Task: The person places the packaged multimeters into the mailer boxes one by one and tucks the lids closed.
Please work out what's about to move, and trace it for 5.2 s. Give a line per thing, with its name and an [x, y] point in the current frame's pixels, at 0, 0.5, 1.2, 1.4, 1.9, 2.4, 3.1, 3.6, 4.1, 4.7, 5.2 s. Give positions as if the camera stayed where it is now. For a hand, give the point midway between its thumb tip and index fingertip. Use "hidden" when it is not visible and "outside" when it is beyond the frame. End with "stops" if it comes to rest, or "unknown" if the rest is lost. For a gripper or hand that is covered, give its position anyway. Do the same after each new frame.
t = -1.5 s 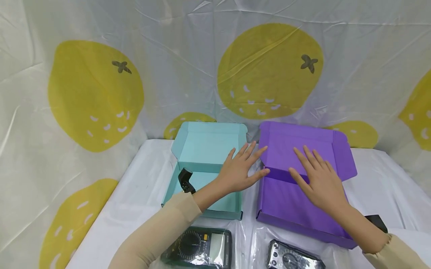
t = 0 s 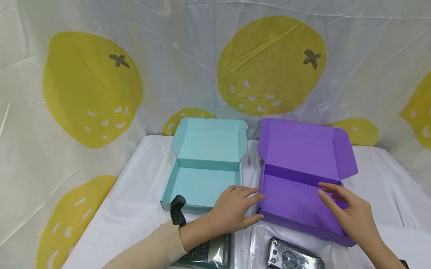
left hand: [269, 208] [273, 231] [291, 261] [292, 267] [298, 268] [301, 268] outside outside outside outside outside
right hand: [325, 192] [347, 194] [360, 200] [358, 201] [351, 203] stops

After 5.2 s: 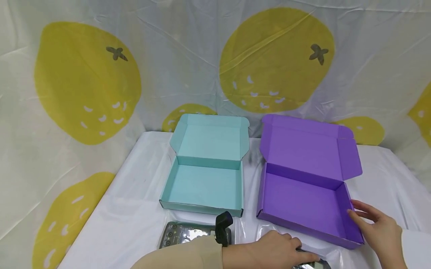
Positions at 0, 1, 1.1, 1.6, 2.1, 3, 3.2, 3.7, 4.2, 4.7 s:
small black multimeter in plastic bag: [302, 262] [303, 265] [303, 266] [303, 267] [303, 266] [304, 262] [306, 260] [306, 254] [308, 245] [312, 231]
left hand: outside outside outside outside outside outside outside [317, 266] [317, 253] [322, 238]

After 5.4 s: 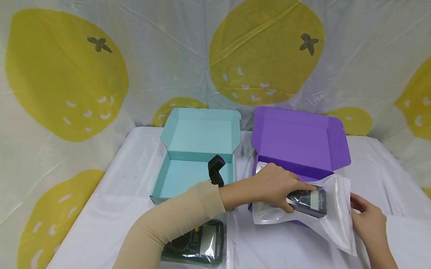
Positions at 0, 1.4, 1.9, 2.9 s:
small black multimeter in plastic bag: [301, 200] [300, 190] [298, 187] [294, 186]
left hand: [310, 202] [310, 194] [309, 191] [304, 189]

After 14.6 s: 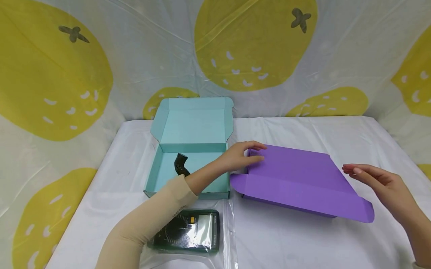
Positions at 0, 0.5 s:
left hand: [270, 155] [274, 173]
right hand: [356, 171] [326, 192]

